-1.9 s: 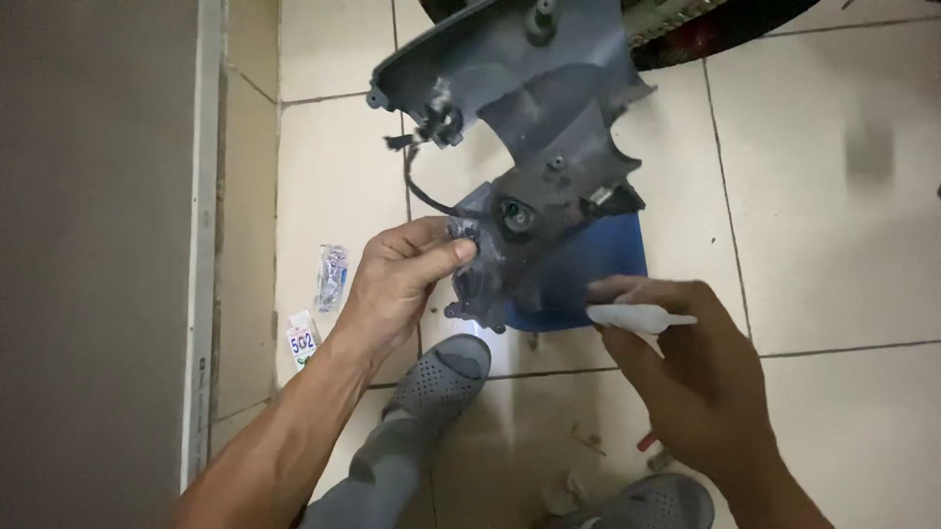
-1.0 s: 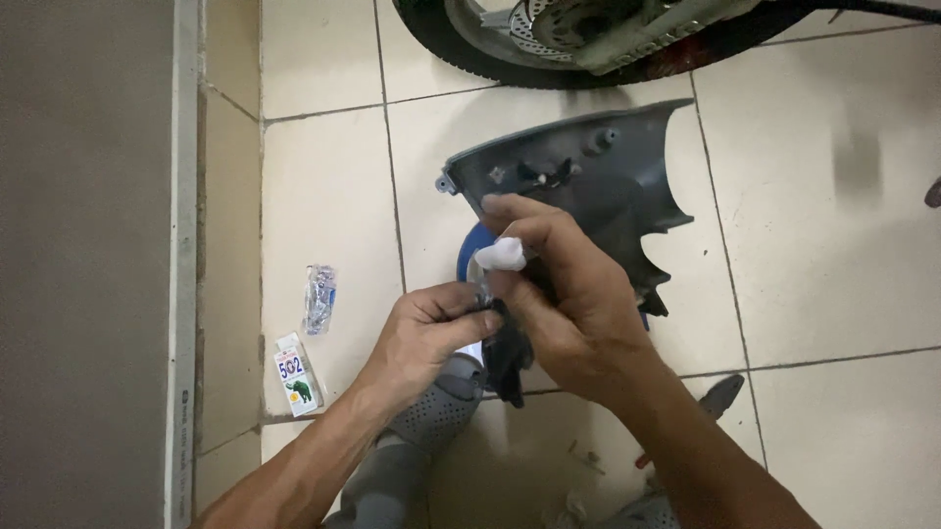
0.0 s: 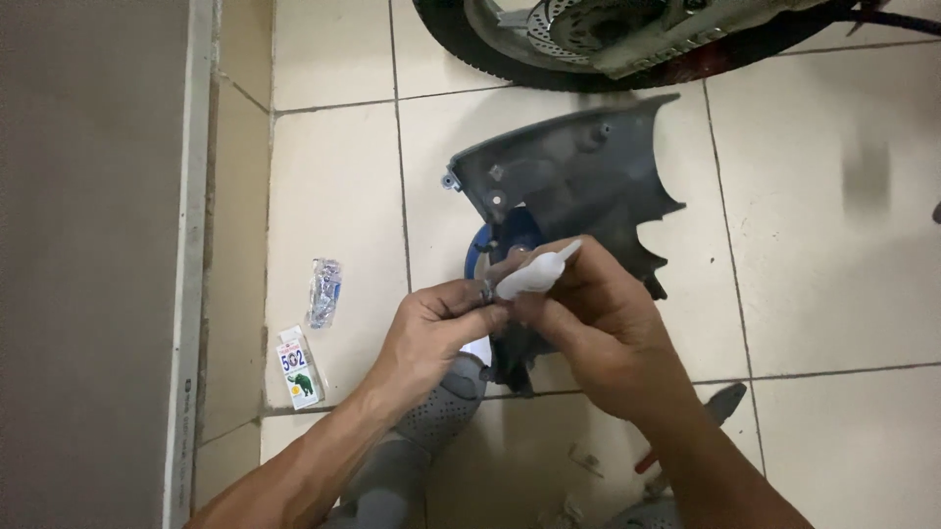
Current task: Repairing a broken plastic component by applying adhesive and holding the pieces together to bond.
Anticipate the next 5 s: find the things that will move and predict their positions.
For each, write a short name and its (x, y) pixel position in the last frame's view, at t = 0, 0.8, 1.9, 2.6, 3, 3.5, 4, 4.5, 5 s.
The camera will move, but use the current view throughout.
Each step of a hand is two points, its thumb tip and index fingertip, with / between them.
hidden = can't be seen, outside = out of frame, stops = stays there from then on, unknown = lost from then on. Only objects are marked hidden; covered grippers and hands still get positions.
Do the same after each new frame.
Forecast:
dark grey plastic motorcycle cover: (576, 213) (575, 212) (563, 221) (540, 200) (545, 206) (550, 207) (551, 207) (552, 209) (500, 187)
small white glue bottle: (535, 273) (566, 259) (547, 281) (526, 299) (522, 300) (523, 302) (523, 301) (528, 300) (758, 303)
left hand: (504, 309)/(516, 295) (506, 319)/(511, 323) (491, 314)/(503, 297) (478, 305)/(475, 314) (481, 307)/(488, 306) (485, 313)/(495, 285) (484, 307)/(495, 284) (485, 308)/(498, 292) (461, 298)/(461, 305)
right hand: (523, 302)/(513, 270) (540, 279)/(544, 253) (545, 303)/(551, 275) (554, 314)/(549, 294) (550, 314)/(545, 292) (555, 317)/(548, 298) (546, 317)/(546, 291) (562, 324)/(554, 295) (724, 340)/(730, 309)

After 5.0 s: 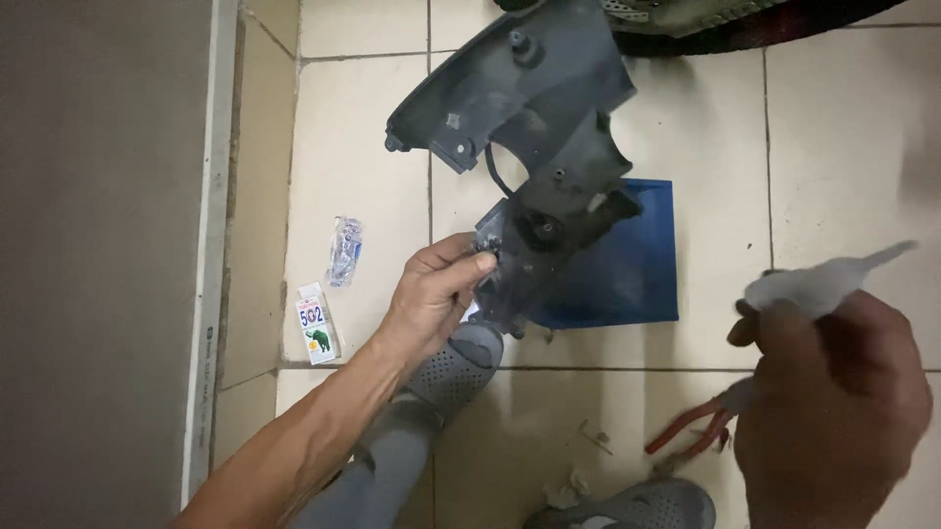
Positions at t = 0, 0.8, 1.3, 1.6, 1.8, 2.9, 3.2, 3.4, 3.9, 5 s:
dark grey plastic motorcycle cover: (541, 144) (513, 138) (535, 148) (544, 151) (545, 154) (560, 174) (541, 148) (507, 140) (531, 151) (536, 158)
small white glue bottle: (816, 284) (713, 346) (708, 341) (706, 337) (707, 337) (714, 332) stops
blue plastic dustpan: (603, 262) (603, 262) (603, 262) (603, 262) (603, 262) (603, 262) (603, 262) (603, 262) (612, 245) (603, 256)
left hand: (490, 259)/(489, 266) (476, 259)/(489, 254) (488, 271)/(489, 274) (492, 276)/(479, 288) (493, 275)/(470, 296) (504, 285)/(480, 296) (483, 266)/(480, 262) (468, 255)/(469, 247) (486, 246)/(475, 253) (494, 252)/(489, 247)
right hand: (773, 320)/(783, 288) (698, 348)/(720, 346) (697, 345)/(710, 344) (703, 343)/(705, 352) (702, 342)/(703, 344) (562, 358)/(543, 328) (554, 338)/(547, 318) (642, 312)/(641, 307) (572, 298)/(567, 277) (542, 292)/(554, 296)

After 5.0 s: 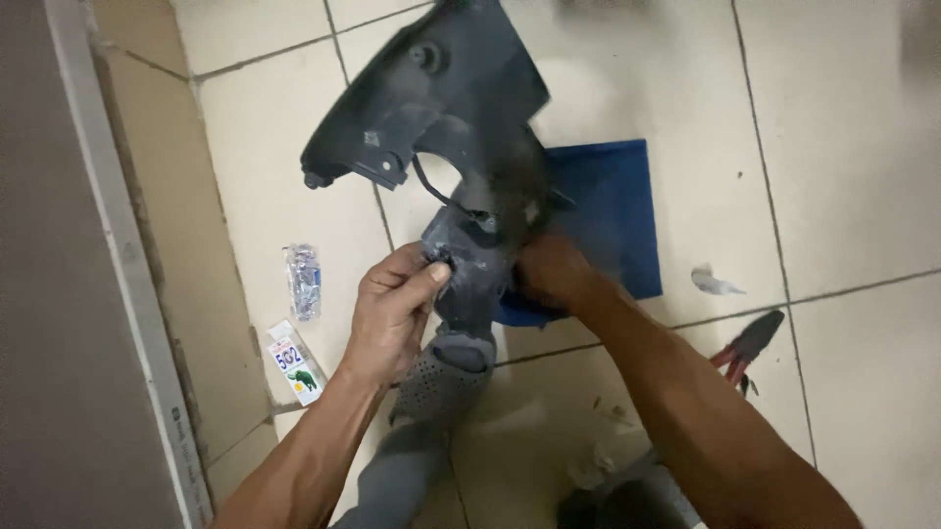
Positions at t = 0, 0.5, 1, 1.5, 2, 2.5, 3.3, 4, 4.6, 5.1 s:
dark grey plastic motorcycle cover: (470, 144) (504, 143) (525, 138) (523, 139) (488, 161) (507, 170) (547, 179) (553, 179) stops
thin L-shaped metal key: (610, 413) (610, 413) (610, 413) (610, 413) (610, 413) (610, 413) (537, 299) (515, 292) (513, 298) (517, 283)
blue plastic dustpan: (581, 220) (636, 247) stops
left hand: (449, 264)/(442, 260) (463, 275)/(462, 254) (481, 276)/(482, 254) (479, 276)/(480, 247) (457, 269)/(442, 272) (470, 279)/(458, 271) (495, 307)/(484, 322) (495, 305)/(500, 300) (499, 311)/(489, 319) (501, 314)/(500, 309)
right hand: (525, 273)/(539, 273) (498, 284)/(497, 280) (485, 249)/(483, 243) (504, 262)/(492, 245) (644, 359)/(644, 346) (619, 433)/(618, 415) (572, 331)/(565, 313) (546, 317)/(539, 299) (545, 319)/(539, 303) (550, 313)/(542, 296)

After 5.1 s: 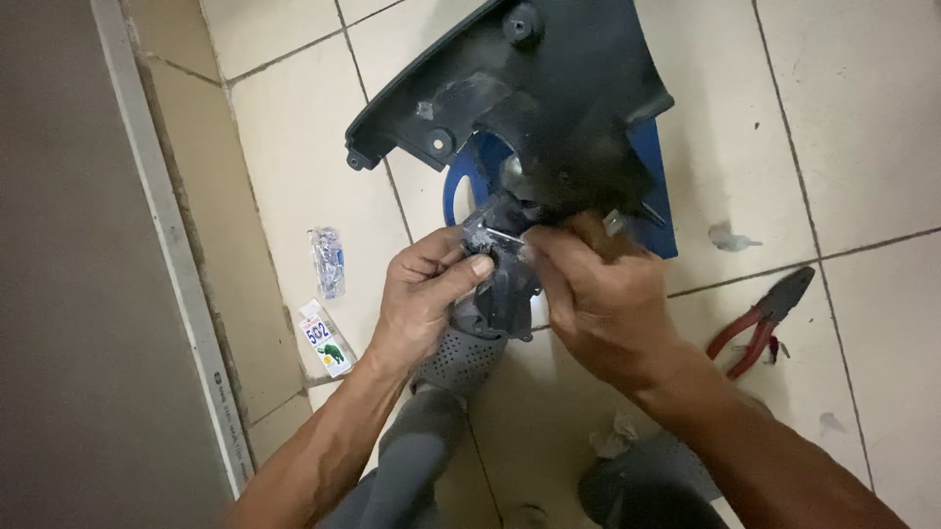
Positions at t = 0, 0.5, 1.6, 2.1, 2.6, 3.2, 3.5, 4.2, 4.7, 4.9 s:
dark grey plastic motorcycle cover: (537, 129) (554, 135) (541, 133) (541, 135) (543, 136) (566, 160) (580, 166) (581, 181) (569, 166) (569, 164)
thin L-shaped metal key: (506, 237) (507, 245) (508, 249) (507, 251) (508, 253) (509, 253) (519, 254) (515, 262) stops
left hand: (489, 264)/(489, 261) (493, 264)/(483, 284) (490, 266)/(476, 279) (489, 266)/(453, 292) (491, 264)/(477, 286) (502, 273)/(504, 256) (507, 274)/(488, 293) (510, 274)/(499, 282) (501, 272)/(454, 291) (502, 272)/(445, 292)
right hand: (537, 261)/(526, 243) (538, 257)/(528, 247) (543, 263)/(531, 255) (532, 277)/(526, 252) (545, 267)/(533, 259) (540, 263)/(531, 256) (553, 256)/(546, 246) (573, 266)/(537, 248) (553, 280)/(541, 271) (549, 282)/(539, 265)

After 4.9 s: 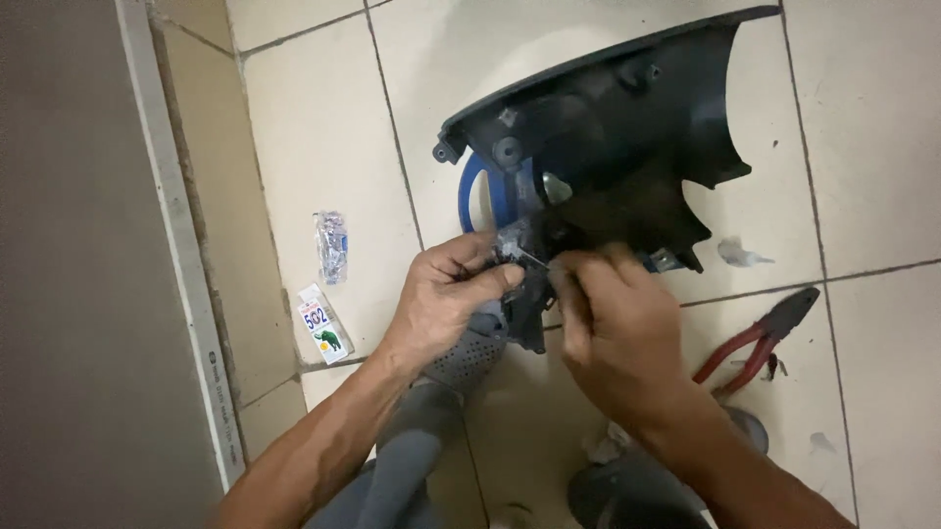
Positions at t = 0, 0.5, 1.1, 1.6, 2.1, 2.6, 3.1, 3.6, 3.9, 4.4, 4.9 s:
dark grey plastic motorcycle cover: (594, 165) (587, 157) (576, 149) (567, 149) (530, 136) (522, 133) (555, 160) (542, 159) (539, 161) (521, 167) (511, 174)
thin L-shaped metal key: (534, 260) (532, 265) (538, 260) (533, 260) (623, 296) (604, 343) hidden hidden hidden hidden hidden
left hand: (516, 268)/(457, 285) (512, 272)/(515, 251) (519, 269)/(508, 265) (502, 273)/(500, 254) (484, 255)/(490, 246) (486, 254)/(486, 239) (521, 270)/(510, 272) (523, 277)/(528, 250) (522, 278)/(534, 254) (526, 282)/(529, 268) (535, 283)/(537, 267)
right hand: (563, 283)/(554, 264) (558, 276)/(550, 276) (554, 276)/(546, 269) (550, 276)/(539, 267) (646, 325)/(638, 315) (619, 344)/(619, 339) (538, 320)/(556, 254) (545, 329)/(587, 222) (568, 331)/(585, 216) (565, 336)/(579, 221) (579, 327)/(598, 196)

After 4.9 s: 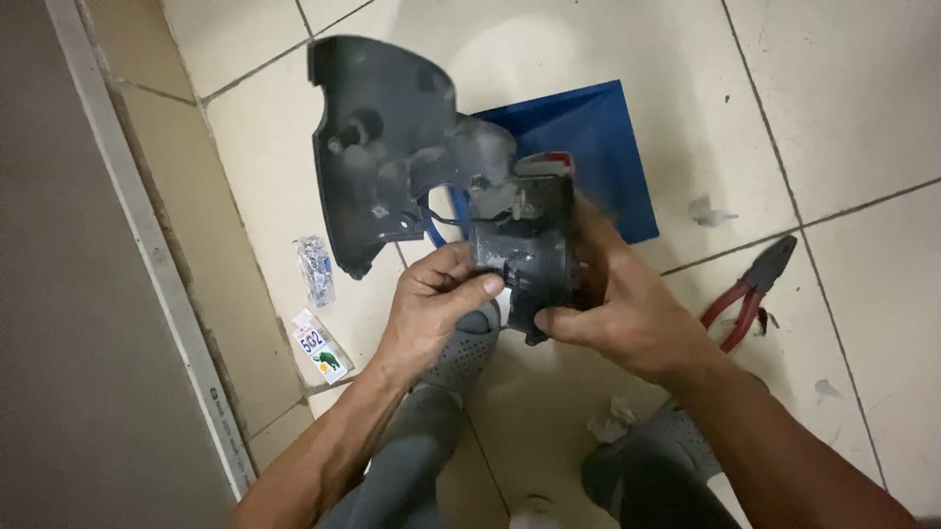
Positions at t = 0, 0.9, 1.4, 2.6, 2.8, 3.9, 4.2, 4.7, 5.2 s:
dark grey plastic motorcycle cover: (448, 179) (447, 202) (484, 208) (484, 334) (419, 281) (413, 263) (416, 267) (408, 259) (424, 259)
blue plastic dustpan: (573, 154) (573, 154) (573, 154) (573, 154) (573, 154) (542, 185) (543, 189) (552, 196) (511, 170)
left hand: (496, 281)/(496, 264) (514, 289)/(474, 300) (546, 423)/(567, 359) (468, 311)/(519, 260) (321, 239)/(387, 206) (358, 225)/(401, 172) (355, 228)/(397, 182) (338, 233)/(384, 177) (364, 233)/(395, 176)
right hand: (527, 319)/(533, 187) (559, 304)/(536, 177) (629, 252)/(562, 165) (581, 291)/(519, 223) (554, 210)/(544, 177) (510, 238)/(503, 222) (499, 242)/(497, 240) (518, 252)/(509, 233) (479, 193)/(469, 197)

